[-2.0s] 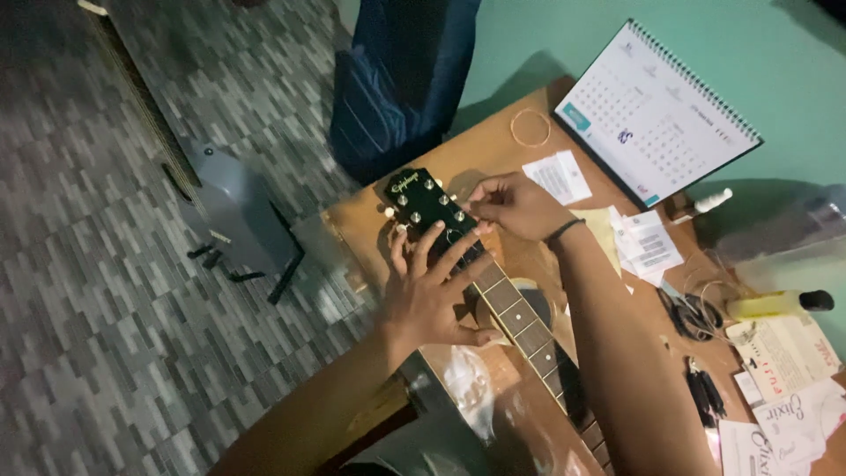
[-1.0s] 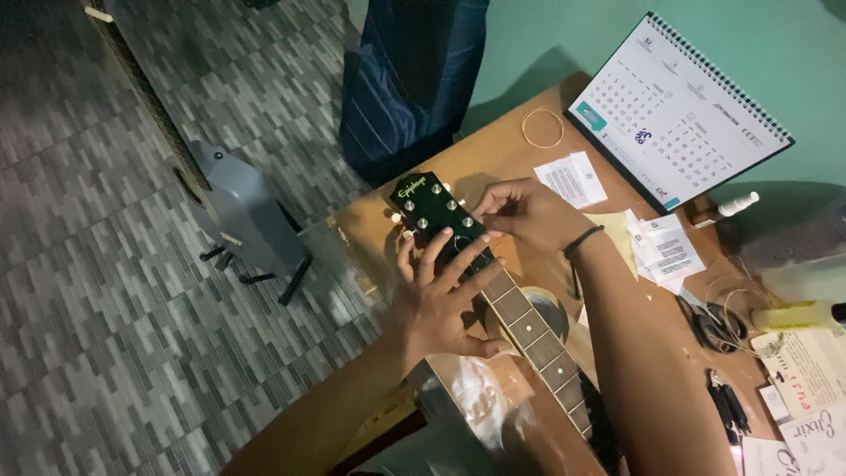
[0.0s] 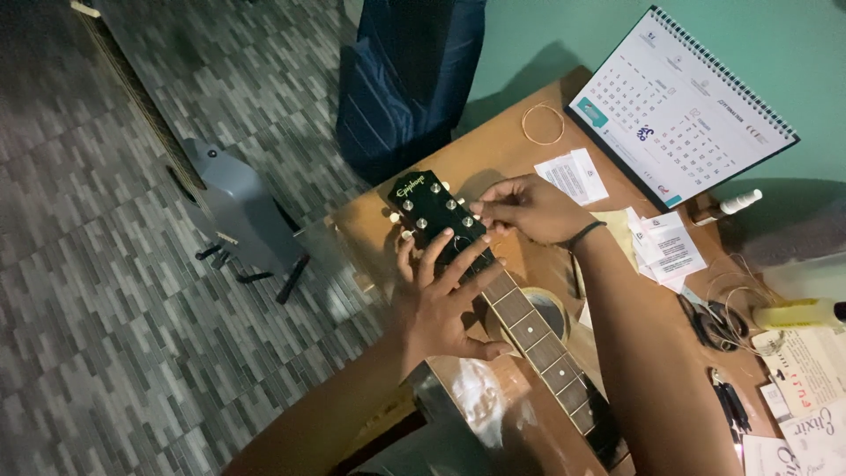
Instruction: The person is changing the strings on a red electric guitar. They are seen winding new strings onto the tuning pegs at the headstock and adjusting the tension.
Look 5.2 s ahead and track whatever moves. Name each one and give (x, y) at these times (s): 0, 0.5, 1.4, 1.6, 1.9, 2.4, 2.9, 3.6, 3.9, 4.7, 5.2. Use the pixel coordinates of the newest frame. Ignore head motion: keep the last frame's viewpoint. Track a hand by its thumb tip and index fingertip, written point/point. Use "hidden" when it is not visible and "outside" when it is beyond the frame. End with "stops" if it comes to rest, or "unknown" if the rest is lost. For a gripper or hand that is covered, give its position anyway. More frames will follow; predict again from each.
left hand: (516, 350)/(509, 262) (514, 348)/(506, 264) (513, 346)/(509, 262) (512, 345)/(507, 262) (510, 346)/(507, 261) (512, 347)/(508, 262) (514, 345)/(494, 253) (512, 346)/(511, 266) stops

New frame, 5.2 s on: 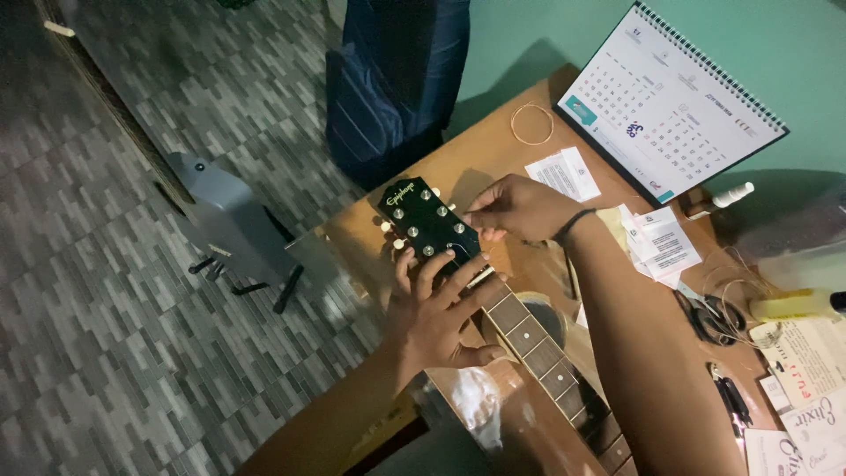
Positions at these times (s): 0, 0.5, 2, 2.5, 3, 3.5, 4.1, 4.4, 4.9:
left hand: (505, 350)/(503, 279) (506, 349)/(506, 277) (506, 350)/(503, 278) (506, 350)/(505, 277) (505, 349)/(509, 284) stops

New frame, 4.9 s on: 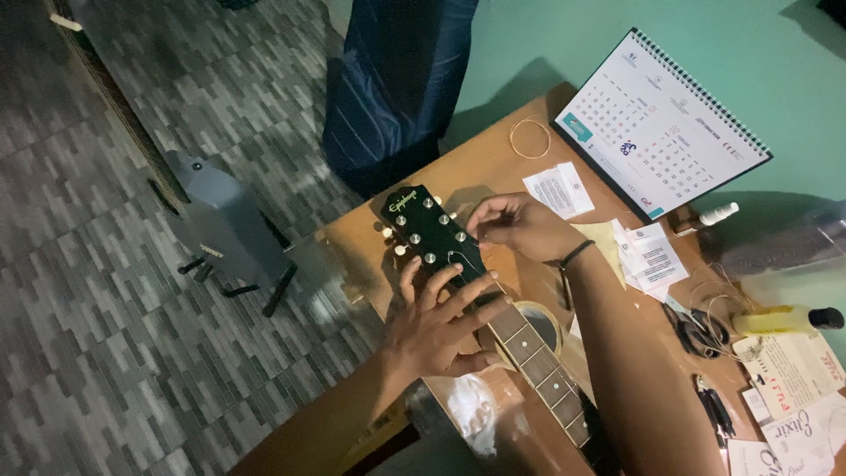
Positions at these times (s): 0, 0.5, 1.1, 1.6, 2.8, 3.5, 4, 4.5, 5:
left hand: (497, 354)/(510, 300) (495, 354)/(509, 298) (507, 362)/(507, 290) (508, 366)/(517, 302) (530, 365)/(538, 320) (530, 366)/(536, 314) (527, 364)/(524, 320) (526, 365)/(532, 315) (508, 393)/(491, 364)

